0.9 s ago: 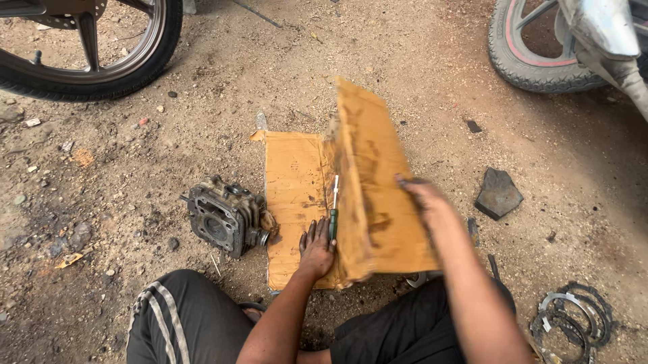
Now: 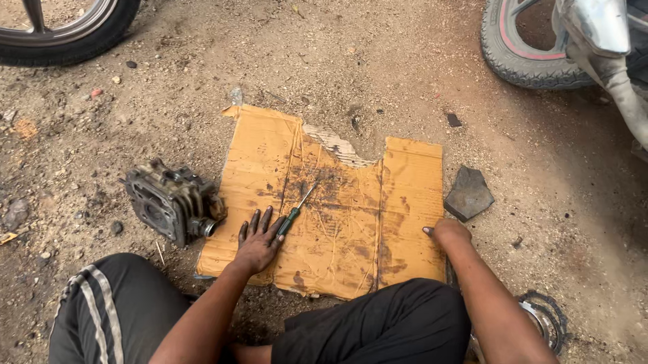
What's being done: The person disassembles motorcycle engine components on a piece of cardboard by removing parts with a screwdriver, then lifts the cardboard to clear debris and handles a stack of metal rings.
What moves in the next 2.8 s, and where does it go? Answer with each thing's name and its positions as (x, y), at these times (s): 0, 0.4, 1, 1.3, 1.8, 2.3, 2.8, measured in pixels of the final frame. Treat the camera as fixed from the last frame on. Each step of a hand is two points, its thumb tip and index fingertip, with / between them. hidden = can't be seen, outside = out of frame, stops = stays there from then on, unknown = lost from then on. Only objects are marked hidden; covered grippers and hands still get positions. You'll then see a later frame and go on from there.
green-handled screwdriver: (296, 210) (362, 224) (365, 225) (368, 219) stops
finned engine cylinder head: (172, 202) (172, 202) (160, 195) (169, 192) (193, 191) (183, 176) (179, 176)
left hand: (284, 237)/(283, 216) (364, 231)/(355, 206) (196, 200)/(134, 175) (202, 202)/(150, 177) (214, 192)/(183, 180) (217, 174)/(179, 140) (225, 177)/(186, 140)
right hand: (424, 229)/(443, 229) (431, 229)/(440, 224) (365, 223)/(383, 221) (478, 275)/(487, 277) (461, 327)/(470, 311) (460, 326)/(478, 312) (427, 320)/(435, 301)

